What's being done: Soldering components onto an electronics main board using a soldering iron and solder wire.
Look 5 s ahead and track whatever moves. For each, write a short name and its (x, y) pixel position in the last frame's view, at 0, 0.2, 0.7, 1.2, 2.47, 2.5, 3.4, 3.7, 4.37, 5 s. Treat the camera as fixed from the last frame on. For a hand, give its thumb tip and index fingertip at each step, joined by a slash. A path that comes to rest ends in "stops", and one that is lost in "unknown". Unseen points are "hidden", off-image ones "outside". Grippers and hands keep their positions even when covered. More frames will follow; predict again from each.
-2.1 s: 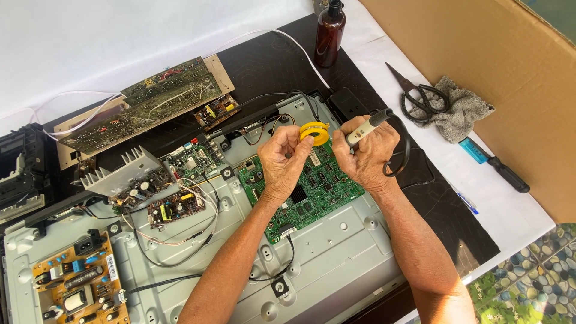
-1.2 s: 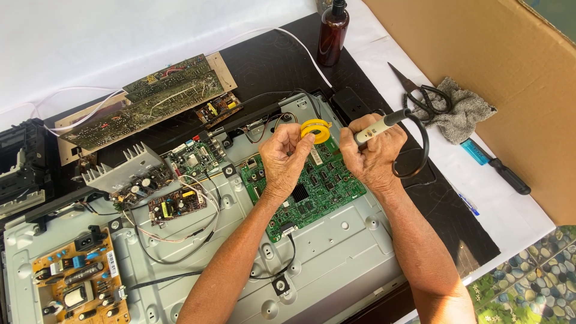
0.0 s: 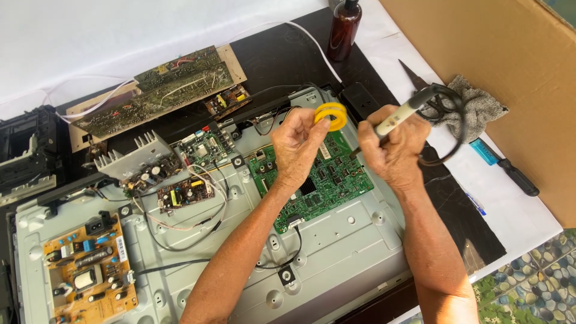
yellow solder wire spool: (330, 117) (331, 102) (326, 99) (320, 95) (320, 111) stops
white corded soldering iron: (392, 122) (422, 107) (483, 59) (471, 104) (405, 132) (405, 132) (399, 136) (400, 135) (398, 135) (389, 127)
left hand: (327, 118)/(323, 114) (326, 109)/(323, 110) (188, 36)/(201, 54) (313, 101)/(310, 103) (320, 110)/(315, 113) (320, 110)/(315, 113) (316, 113)/(311, 114) stops
right hand: (363, 122)/(367, 130) (397, 116)/(405, 135) (480, 50)/(478, 39) (433, 112)/(423, 102) (372, 128)/(374, 126) (372, 129)/(374, 127) (368, 132)/(370, 127) (369, 130)/(371, 126) (366, 129)/(369, 128) (361, 124)/(366, 123)

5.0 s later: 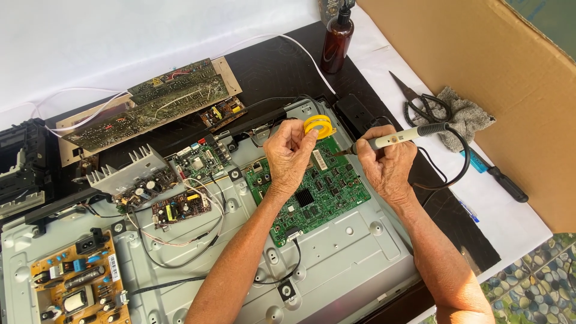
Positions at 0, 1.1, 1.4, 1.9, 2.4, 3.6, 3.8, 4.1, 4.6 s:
yellow solder wire spool: (318, 127) (320, 128) (319, 128) (319, 128) (315, 126) (305, 128) stops
white corded soldering iron: (387, 140) (375, 124) (379, 124) (371, 105) stops
left hand: (315, 128)/(310, 129) (317, 129)/(311, 130) (317, 129)/(311, 130) (316, 130)/(311, 130) (312, 127)/(309, 127) (300, 126)/(299, 120) (300, 129)/(297, 121) (299, 130)/(295, 122) (296, 132)/(294, 123)
right hand: (360, 138)/(363, 137) (353, 126)/(357, 128) (356, 127)/(359, 128) (354, 114)/(359, 118) (351, 109)/(358, 115) (356, 109)/(362, 117) (354, 110)/(361, 117) stops

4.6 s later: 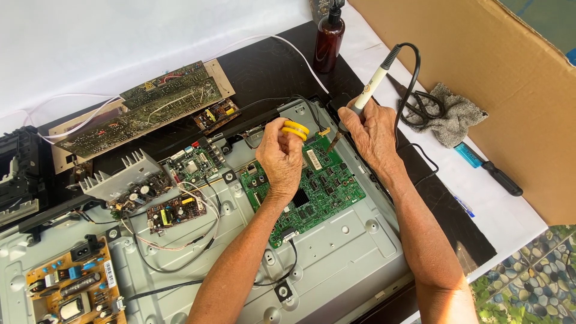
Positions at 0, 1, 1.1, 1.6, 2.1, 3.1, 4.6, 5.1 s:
yellow solder wire spool: (295, 131) (293, 123) (293, 124) (301, 128) (302, 130) (304, 131) stops
white corded soldering iron: (364, 99) (364, 100) (366, 102) (372, 107) (370, 108) (369, 108) (364, 107) (361, 106)
left hand: (289, 131)/(286, 122) (290, 125)/(285, 120) (289, 124)/(286, 119) (294, 128)/(293, 121) (293, 128)/(292, 120) (294, 129)/(294, 120) (299, 134)/(302, 125) (299, 130)/(304, 123)
right hand: (342, 107)/(348, 113) (343, 108)/(349, 114) (344, 108)/(349, 114) (349, 112)/(351, 116) (346, 115)/(350, 118) (344, 115)/(349, 119) stops

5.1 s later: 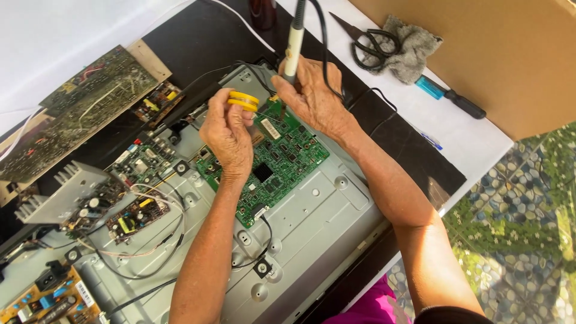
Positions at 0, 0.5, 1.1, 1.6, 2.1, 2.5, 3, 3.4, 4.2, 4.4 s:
yellow solder wire spool: (243, 102) (240, 100) (239, 101) (239, 100) (238, 99) (261, 100) (272, 107) stops
white corded soldering iron: (292, 59) (292, 64) (290, 67) (291, 67) (294, 87) (359, 121) (356, 131) (356, 131) (350, 130) (350, 130)
left hand: (232, 101)/(236, 91) (232, 101)/(227, 88) (232, 100)/(227, 89) (232, 101)/(227, 89) (229, 99)/(225, 90) (251, 99)/(247, 85) (265, 108)/(261, 94) stops
right hand: (277, 79)/(286, 80) (267, 78)/(276, 80) (267, 84)/(274, 85) (267, 83)/(275, 86) (268, 107)/(280, 114) (317, 118)/(317, 103) (325, 125)/(327, 122) (322, 126)/(325, 124) (319, 125)/(325, 123) (318, 123)/(325, 122)

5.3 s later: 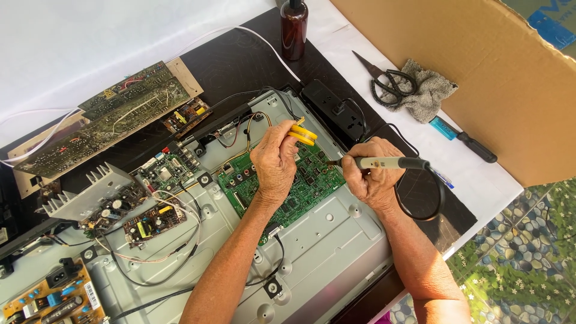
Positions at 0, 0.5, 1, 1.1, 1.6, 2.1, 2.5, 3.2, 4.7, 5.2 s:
yellow solder wire spool: (302, 135) (300, 133) (299, 134) (299, 133) (299, 134) (299, 133) (300, 133) (299, 133) (299, 129) (288, 141)
white corded soldering iron: (373, 163) (373, 164) (370, 164) (370, 164) (373, 164) (370, 165) (370, 164) (370, 164) (391, 169) (388, 138)
left hand: (294, 134)/(294, 122) (293, 133)/(291, 121) (288, 133)/(288, 120) (291, 133)/(290, 120) (291, 133)/(289, 120) (291, 133)/(289, 120) (292, 133)/(290, 121) (291, 133)/(290, 121) (291, 130)/(289, 117) (283, 140)/(279, 126)
right hand: (343, 156)/(348, 153) (341, 156)/(345, 155) (340, 156)/(344, 154) (339, 157)/(344, 158) (341, 157)/(345, 155) (338, 157)/(343, 155) (339, 154)/(345, 155) (338, 155)/(342, 153) (357, 162)/(359, 164) (345, 150)/(344, 155)

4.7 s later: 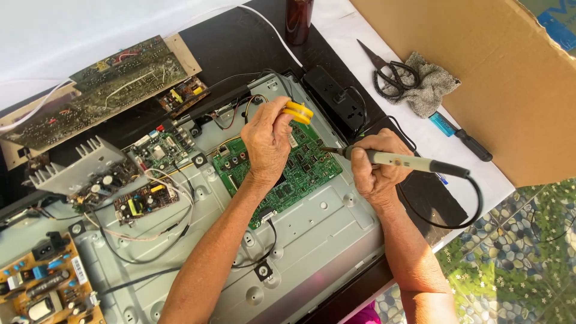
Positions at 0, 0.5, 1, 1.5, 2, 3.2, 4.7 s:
yellow solder wire spool: (298, 112) (287, 122) (249, 216) (266, 212) (269, 212) (266, 214) (257, 218)
white corded soldering iron: (389, 158) (389, 125) (320, 115) (307, 126) (308, 126) (318, 131) (317, 132)
left hand: (290, 112)/(289, 98) (281, 120)/(279, 106) (244, 224)/(238, 210) (268, 221)/(257, 213) (272, 221)/(261, 215) (270, 223)/(263, 216) (259, 225)/(253, 220)
right hand: (355, 149)/(357, 151) (345, 136)/(343, 140) (290, 140)/(292, 147) (284, 143)/(291, 153) (285, 139)/(293, 151) (292, 143)/(301, 154) (292, 148)/(300, 158)

